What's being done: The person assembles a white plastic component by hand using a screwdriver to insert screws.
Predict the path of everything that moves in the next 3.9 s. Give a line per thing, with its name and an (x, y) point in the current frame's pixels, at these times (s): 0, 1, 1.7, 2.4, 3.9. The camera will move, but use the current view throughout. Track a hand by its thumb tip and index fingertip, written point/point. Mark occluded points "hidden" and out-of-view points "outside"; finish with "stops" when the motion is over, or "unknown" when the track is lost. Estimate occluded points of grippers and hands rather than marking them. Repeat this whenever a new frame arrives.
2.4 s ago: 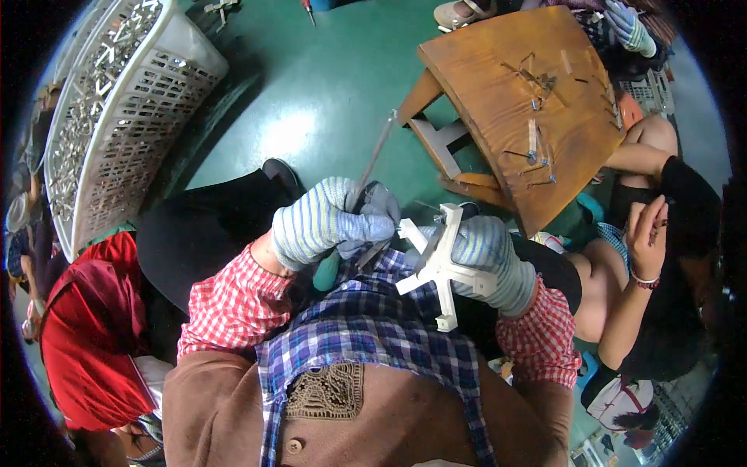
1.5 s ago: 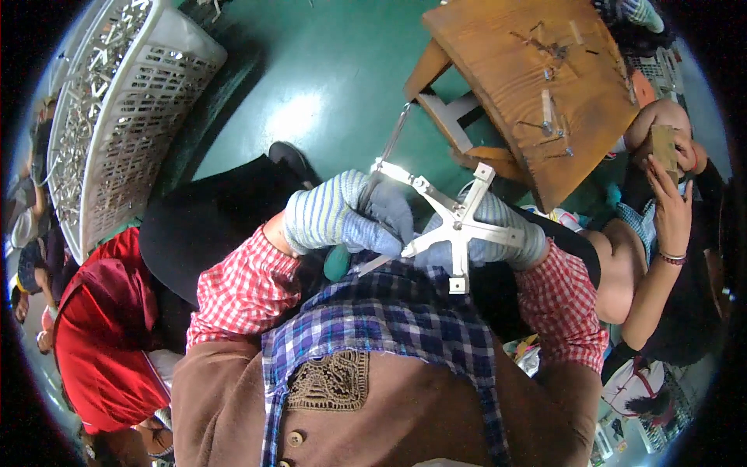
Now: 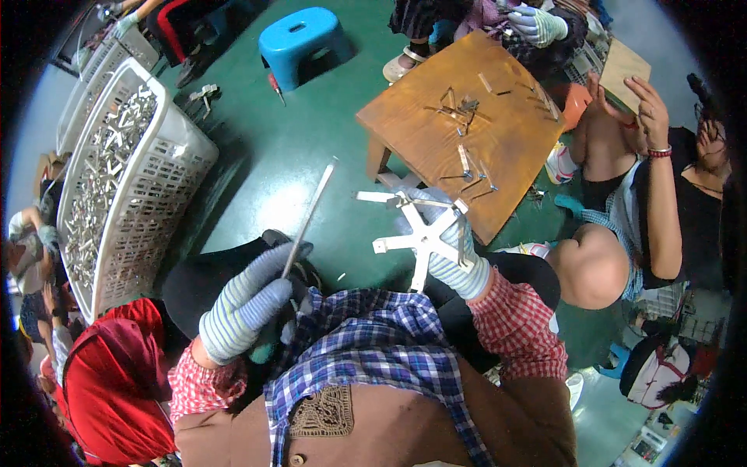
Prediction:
white five-armed plastic component: (425, 239) (434, 252) (427, 254) (412, 274) (408, 260)
green-handled screwdriver: (288, 266) (310, 315) (293, 300) (285, 289) (264, 253)
bent metal strip with screw: (394, 198) (405, 228) (385, 235) (378, 248) (372, 244)
left hand: (282, 281)/(299, 250) (310, 322)/(334, 291) (292, 311)/(312, 287) (286, 297)/(308, 279) (279, 259)/(307, 232)
right hand: (419, 221)/(396, 196) (408, 244)/(406, 210) (416, 234)/(396, 203) (402, 267)/(389, 218) (394, 269)/(388, 255)

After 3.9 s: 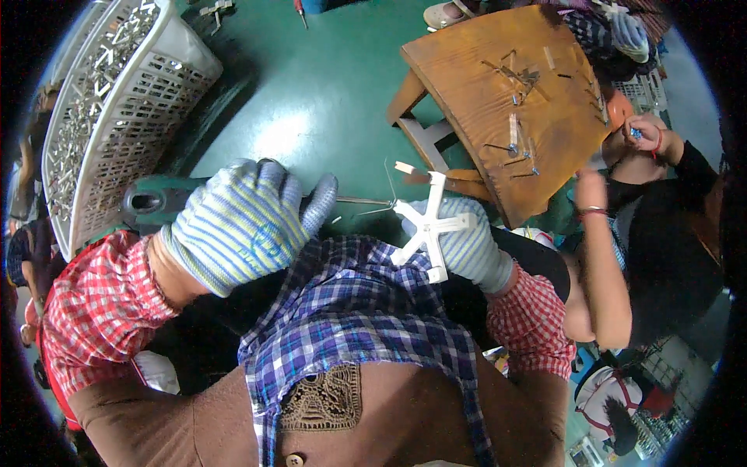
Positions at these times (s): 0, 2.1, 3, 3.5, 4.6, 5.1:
white five-armed plastic component: (428, 229) (476, 213) (446, 229) (445, 220) (440, 222) (434, 210)
green-handled screwdriver: (263, 201) (332, 142) (349, 160) (354, 162) (354, 177) (350, 173)
bent metal strip with screw: (390, 202) (501, 155) (451, 183) (446, 167) (428, 167) (427, 162)
bent metal strip with screw: hidden (399, 161) (391, 201) (398, 197) (382, 219) (371, 218)
left hand: (281, 210)/(321, 179) (391, 163)/(397, 146) (396, 195)/(386, 196) (405, 193)/(403, 187) (388, 213)/(381, 211) (392, 204)/(383, 204)
right hand: (410, 235)/(407, 218) (443, 208)/(444, 166) (426, 213)/(427, 184) (417, 225)/(430, 202) (424, 233)/(415, 212) (419, 225)/(413, 210)

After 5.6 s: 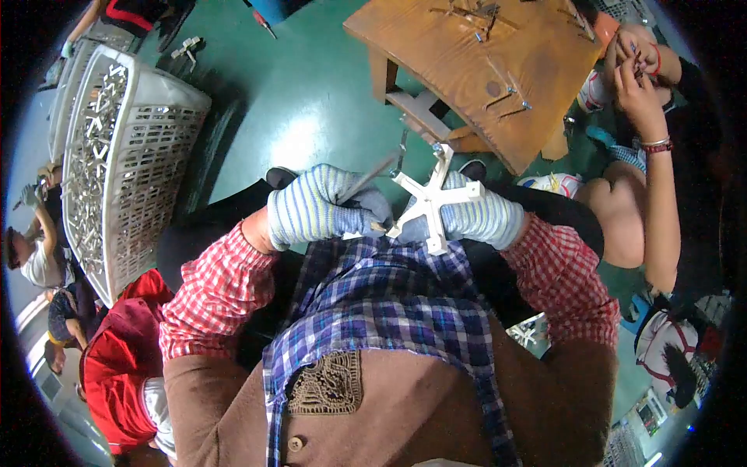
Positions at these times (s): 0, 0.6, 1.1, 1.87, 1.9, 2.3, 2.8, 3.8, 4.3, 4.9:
white five-armed plastic component: (430, 198) (422, 175) (418, 184) (413, 174) (412, 173) (416, 171) (414, 184) (407, 208) (408, 178) (434, 175)
green-handled screwdriver: (344, 197) (314, 190) (334, 208) (315, 197) (314, 197) (304, 189) (299, 156) (324, 176) (322, 160) (272, 159)
bent metal strip with screw: (396, 170) (396, 133) (396, 139) (397, 121) (396, 121) (404, 112) (423, 126) (402, 222) (415, 124) (468, 124)
bent metal strip with screw: (376, 228) (363, 177) (373, 181) (368, 168) (367, 167) (359, 154) (362, 153) (372, 167) (363, 143) (387, 134)
left hand: (378, 232)/(381, 217) (357, 196)/(355, 186) (354, 200)/(362, 189) (354, 181)/(362, 162) (355, 181)/(363, 161) (346, 176)/(359, 131) (349, 145)/(350, 157) (362, 184)/(351, 177) (349, 157)/(350, 148) (287, 109)/(334, 126)
right hand: (418, 224)/(398, 215) (404, 202)/(387, 190) (408, 210)/(400, 186) (406, 181)/(374, 177) (405, 182)/(374, 176) (409, 191)/(395, 168) (395, 178)/(400, 165) (402, 216)/(403, 196) (396, 183)/(396, 171) (409, 175)/(399, 157)

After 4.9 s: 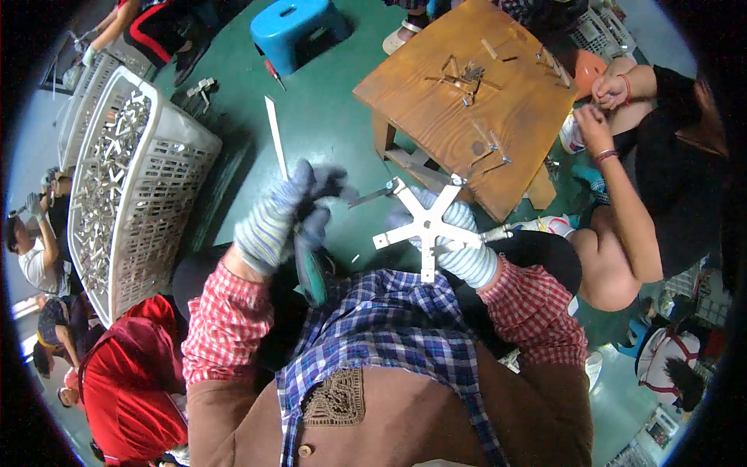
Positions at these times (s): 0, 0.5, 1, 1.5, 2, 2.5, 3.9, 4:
white five-armed plastic component: (427, 225) (455, 236) (443, 279) (431, 285) (428, 287) (422, 287) (395, 294) (396, 293)
green-handled screwdriver: (292, 208) (291, 250) (294, 288) (293, 281) (295, 276) (295, 275) (288, 281) (288, 281)
bent metal strip with screw: (456, 179) (480, 189) (460, 233) (446, 238) (443, 242) (436, 246) (375, 259) (375, 256)
bent metal strip with screw: (386, 189) (417, 196) (404, 249) (390, 256) (387, 255) (385, 255) (364, 270) (364, 269)
left hand: (308, 166)/(343, 182) (302, 248)/(317, 234) (278, 300)/(302, 270) (282, 296)/(309, 261) (284, 293)/(309, 257) (294, 282)/(311, 257) (313, 283)/(330, 268) (315, 282)/(332, 267)
right hand: (405, 226)/(397, 210) (413, 240)/(417, 206) (421, 280)/(414, 253) (409, 289)/(404, 265) (401, 299)/(399, 276) (405, 301)/(403, 273) (386, 308)/(401, 297) (388, 303)/(401, 296)

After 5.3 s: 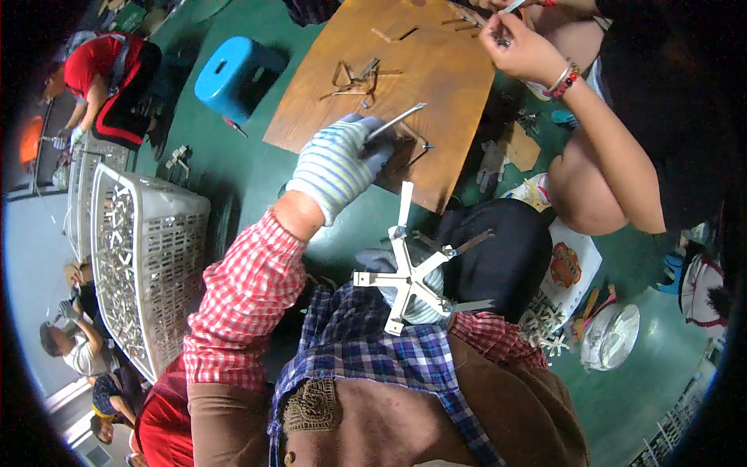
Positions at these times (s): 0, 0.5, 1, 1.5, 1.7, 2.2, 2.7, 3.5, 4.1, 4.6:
white five-armed plastic component: (410, 279) (410, 268) (407, 265) (398, 280) (396, 279) (393, 282) (389, 281) (397, 282) (397, 285) (397, 278)
green-handled screwdriver: (360, 142) (362, 147) (261, 216) (284, 273) (286, 270) (290, 268) (294, 267) (306, 265) (317, 261) (318, 271)
bent metal strip with screw: (451, 250) (456, 247) (460, 262) (447, 282) (447, 282) (441, 280) (429, 281) (426, 280) (426, 286) (418, 238)
bent metal strip with screw: (403, 219) (415, 211) (426, 213) (412, 228) (410, 229) (397, 234) (387, 233) (381, 237) (382, 242) (368, 241)
bent metal strip with screw: hidden hidden (298, 236) (320, 285) (321, 284) (324, 284) (327, 281) (334, 275) (344, 277) (339, 297)
left hand: (384, 149)/(379, 136) (381, 146)/(394, 134) (309, 209)/(310, 203) (331, 273)/(330, 260) (330, 272)/(331, 259) (331, 272)/(333, 260) (334, 269)/(335, 263) (338, 264)/(340, 265) (344, 267)/(342, 267) (348, 289)/(345, 279)
right hand: (377, 273)/(365, 249) (368, 274)/(366, 242) (372, 259)/(374, 225) (401, 148)/(397, 141) (407, 174)/(399, 167) (365, 289)/(363, 270) (367, 286)/(368, 262) (382, 275)/(373, 259) (383, 284)/(386, 275) (395, 265)/(371, 263)

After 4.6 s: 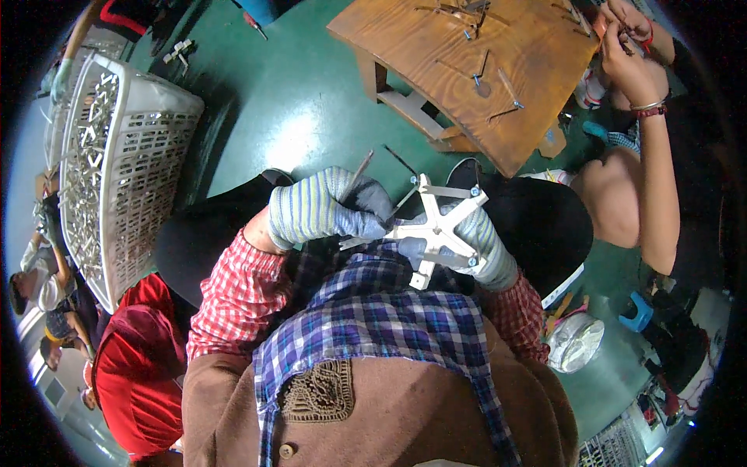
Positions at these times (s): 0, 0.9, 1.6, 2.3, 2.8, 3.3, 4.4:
white five-armed plastic component: (438, 230) (420, 207) (424, 229) (454, 209) (443, 210) (448, 230) (429, 228)
green-handled screwdriver: (342, 201) (326, 206) (328, 234) (310, 231) (284, 259) (314, 293) (299, 260)
bent metal strip with screw: (474, 193) (453, 168) (446, 181) (509, 228) (489, 243) (491, 272) (456, 278)
bent metal strip with screw: (414, 180) (405, 168) (394, 190) (487, 164) (485, 175) (483, 210) (436, 207)
bent metal strip with screw: (368, 238) (377, 202) (383, 235) (409, 154) (411, 157) (417, 190) (392, 189)
left hand: (378, 230)/(371, 218) (368, 213)/(363, 199) (366, 247)/(371, 234) (322, 215)/(331, 230) (284, 267)/(304, 213) (319, 306)/(343, 262) (300, 268)/(323, 242)
right hand: (442, 215)/(408, 206) (405, 225)/(388, 207) (415, 248)/(401, 228) (423, 206)/(424, 172) (435, 194)/(414, 177) (412, 209)/(426, 166) (412, 214)/(414, 176)

